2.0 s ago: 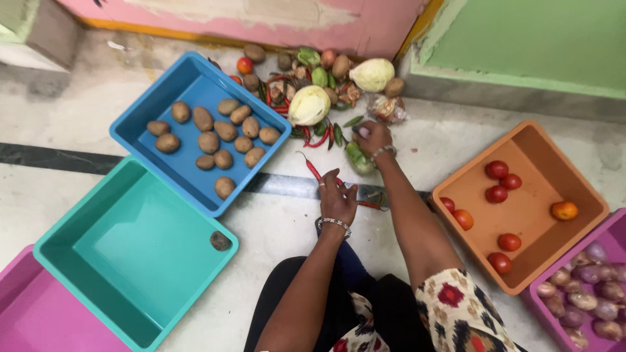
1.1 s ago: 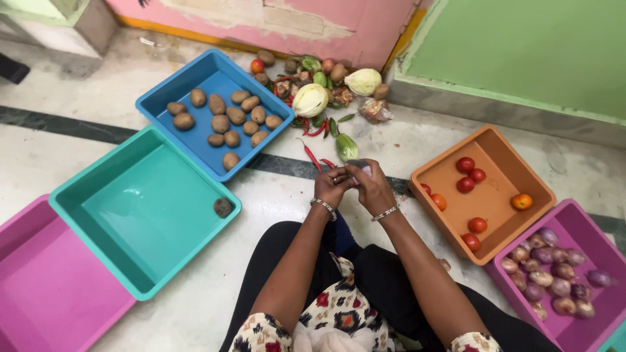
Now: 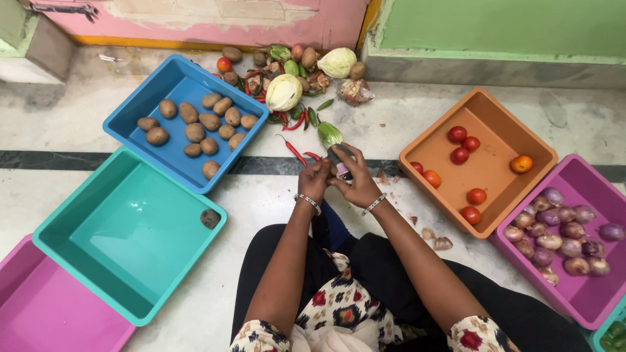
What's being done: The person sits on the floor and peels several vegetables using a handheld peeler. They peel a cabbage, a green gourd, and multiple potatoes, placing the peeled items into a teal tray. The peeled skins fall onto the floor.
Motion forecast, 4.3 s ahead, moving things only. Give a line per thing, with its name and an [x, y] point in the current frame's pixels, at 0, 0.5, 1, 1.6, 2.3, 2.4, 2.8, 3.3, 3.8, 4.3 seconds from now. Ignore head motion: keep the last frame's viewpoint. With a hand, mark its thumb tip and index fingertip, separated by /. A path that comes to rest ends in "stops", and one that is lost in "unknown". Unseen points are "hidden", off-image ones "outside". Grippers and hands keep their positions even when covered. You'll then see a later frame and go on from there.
dark grey and purple cloth scrubber bundle: [339, 163] [352, 171] [358, 164] [340, 165] [260, 130] [276, 112] [280, 82] [326, 125] [418, 140] [387, 147]
round pale cabbage: [284, 92] [284, 92] [284, 92] [284, 92] [284, 92] [284, 92] [281, 102] [313, 142] [374, 166] [366, 166]
small brown potato: [327, 168] [332, 172] [339, 166] [330, 172] [223, 138] [208, 129] stops
left hand: [327, 158]/[336, 166] [333, 164]/[335, 162] [338, 166]/[340, 164] [338, 168]/[336, 159] [237, 137]/[222, 139] [233, 134]/[217, 137] [271, 133]/[261, 134] [290, 141]/[302, 135] [355, 154]/[360, 145] [339, 150]/[356, 142]
right hand: [332, 183]/[333, 146] [340, 174]/[338, 160] [346, 168]/[348, 158] [345, 178]/[332, 153] [251, 136]/[248, 122] [270, 115]/[269, 104] [283, 120]/[272, 88] [311, 164]/[309, 127] [406, 143]/[418, 121] [388, 150]/[390, 136]

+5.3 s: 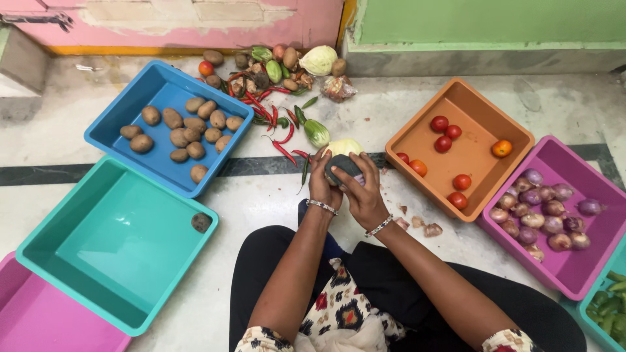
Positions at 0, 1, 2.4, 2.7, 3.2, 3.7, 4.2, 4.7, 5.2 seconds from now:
dark grey and purple cloth scrubber bundle: [345, 171] [385, 152] [329, 179] [347, 164] [374, 154] [368, 158] [345, 176] [353, 172] [373, 151]
round pale cabbage: [343, 156] [358, 166] [331, 162] [332, 162] [351, 171] [346, 171] [339, 162] [336, 161] [352, 169]
left hand: [325, 153]/[326, 144] [351, 165]/[348, 145] [300, 154]/[320, 149] [316, 153]/[321, 147] [338, 161]/[340, 149] [334, 161]/[332, 154] [323, 158]/[322, 155] [323, 159]/[319, 147] [343, 164]/[340, 149]
right hand: [342, 186]/[334, 170] [382, 153]/[380, 137] [341, 196]/[321, 185] [352, 180]/[344, 166] [375, 162]/[372, 147] [367, 172]/[364, 154] [349, 196]/[334, 187] [349, 187]/[358, 156] [372, 163]/[377, 142]

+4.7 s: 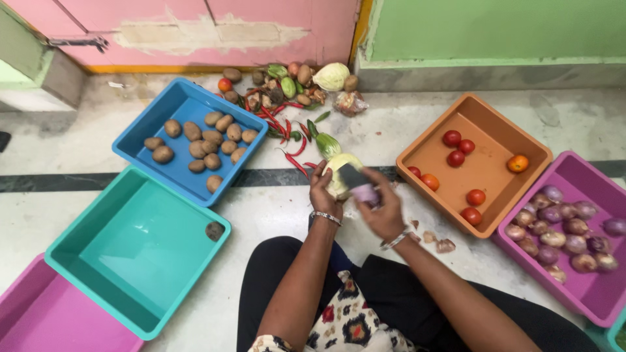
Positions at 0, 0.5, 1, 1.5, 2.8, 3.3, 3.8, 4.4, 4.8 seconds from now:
dark grey and purple cloth scrubber bundle: [358, 184] [377, 164] [364, 171] [344, 196] [345, 185] [377, 179] [372, 170] [190, 198] [168, 204]
round pale cabbage: [342, 173] [358, 181] [348, 180] [343, 175] [341, 179] [356, 181] [346, 172] [161, 224] [140, 200]
left hand: [330, 171]/[326, 160] [349, 176]/[347, 162] [336, 173]/[334, 162] [320, 168]/[325, 162] [307, 168]/[326, 166] [345, 173]/[344, 165] [335, 159]/[338, 168] [143, 231]/[158, 221] [148, 214]/[167, 216]
right hand: [354, 199]/[363, 169] [377, 175]/[382, 155] [366, 186]/[366, 166] [348, 211]/[343, 190] [356, 190]/[349, 173] [376, 170]/[371, 161] [363, 164]/[369, 160] [186, 211]/[184, 186] [174, 219]/[159, 197]

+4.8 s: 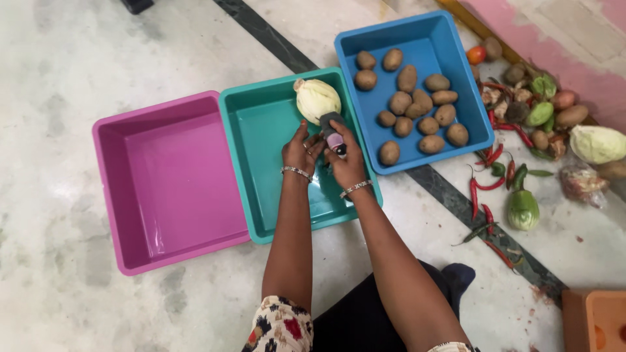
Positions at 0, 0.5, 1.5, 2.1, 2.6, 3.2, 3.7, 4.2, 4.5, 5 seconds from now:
dark grey and purple cloth scrubber bundle: [334, 134] [337, 145] [587, 248] [562, 248] outside [583, 239] [575, 251] [537, 282] [583, 303] [625, 305]
oval pale cabbage: [598, 144] [598, 144] [598, 144] [609, 134] [597, 241] [548, 235] [545, 236] [553, 247] [573, 266] [575, 285]
left hand: [303, 122]/[308, 129] [308, 129]/[311, 130] [555, 198]/[552, 178] [596, 129]/[622, 107] [601, 249]/[585, 215] [548, 218]/[550, 196] [521, 207]/[540, 202] [535, 218]/[542, 213] [567, 243]/[568, 227] [568, 264]/[568, 249]
right hand: [328, 152]/[333, 122] [331, 158]/[336, 130] [569, 255]/[615, 244] [551, 257]/[581, 244] outside [567, 249]/[605, 229] [545, 278]/[575, 258] [526, 297]/[539, 277] [580, 308]/[596, 297] [622, 317]/outside

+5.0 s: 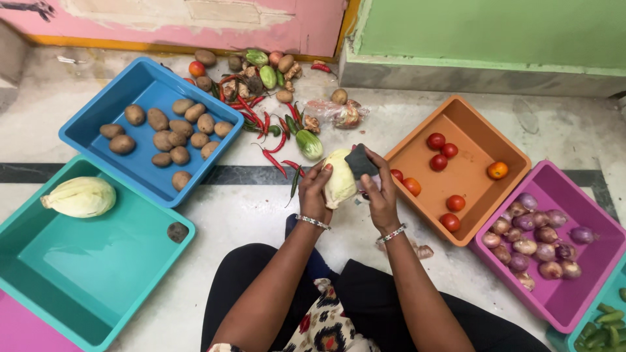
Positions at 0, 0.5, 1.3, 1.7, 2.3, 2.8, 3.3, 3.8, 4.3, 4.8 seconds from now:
dark grey and purple cloth scrubber bundle: [362, 166] [345, 176] [321, 205] [377, 170] [358, 171] [324, 183] [321, 200] [364, 169] [348, 172] [318, 189]
oval pale cabbage: [338, 177] [324, 174] [305, 165] [328, 167] [333, 173] [304, 163] [307, 163] [336, 181] [328, 181] [306, 162]
left hand: [330, 166]/[331, 156] [325, 165]/[316, 157] [310, 161]/[285, 149] [342, 173]/[322, 151] [350, 176]/[320, 152] [301, 158]/[291, 152] [300, 154]/[298, 152] [341, 174]/[330, 160] [329, 166]/[323, 157] [300, 152]/[295, 150]
right hand: [363, 175]/[366, 153] [339, 185]/[348, 161] [323, 219]/[316, 200] [371, 181]/[381, 158] [354, 186]/[359, 163] [329, 206]/[321, 185] [320, 214]/[319, 200] [366, 180]/[369, 160] [345, 183]/[349, 160] [316, 206]/[313, 187]

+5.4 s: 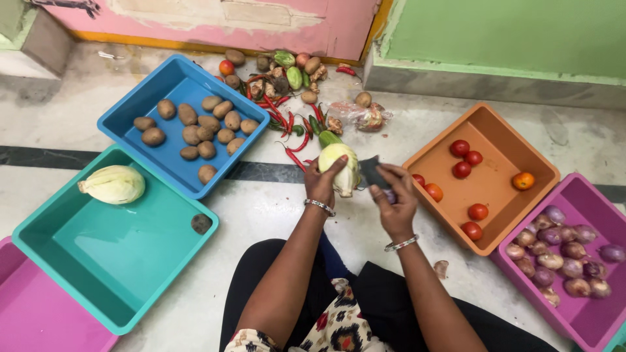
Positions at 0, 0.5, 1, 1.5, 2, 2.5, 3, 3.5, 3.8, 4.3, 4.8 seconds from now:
dark grey and purple cloth scrubber bundle: [375, 177] [383, 170] [358, 178] [346, 197] [356, 193] [368, 204] [393, 174] [378, 183] [389, 188] [328, 184] [163, 205]
oval pale cabbage: [338, 167] [361, 186] [343, 172] [325, 162] [344, 171] [345, 165] [376, 184] [367, 179] [353, 172] [320, 195] [146, 234]
left hand: [344, 159]/[338, 152] [363, 172]/[361, 162] [343, 158]/[335, 156] [307, 148]/[318, 150] [332, 156]/[336, 158] [358, 160]/[324, 153] [385, 199]/[375, 159] [381, 191]/[364, 155] [373, 183]/[343, 156] [304, 176]/[298, 181] [124, 230]/[132, 239]
right hand: [370, 186]/[376, 170] [382, 178]/[383, 161] [355, 193]/[357, 173] [345, 209]/[345, 192] [353, 201]/[355, 184] [378, 181]/[373, 182] [386, 180]/[391, 160] [374, 191]/[375, 176] [385, 195]/[385, 181] [317, 204]/[325, 169] [151, 219]/[158, 200]

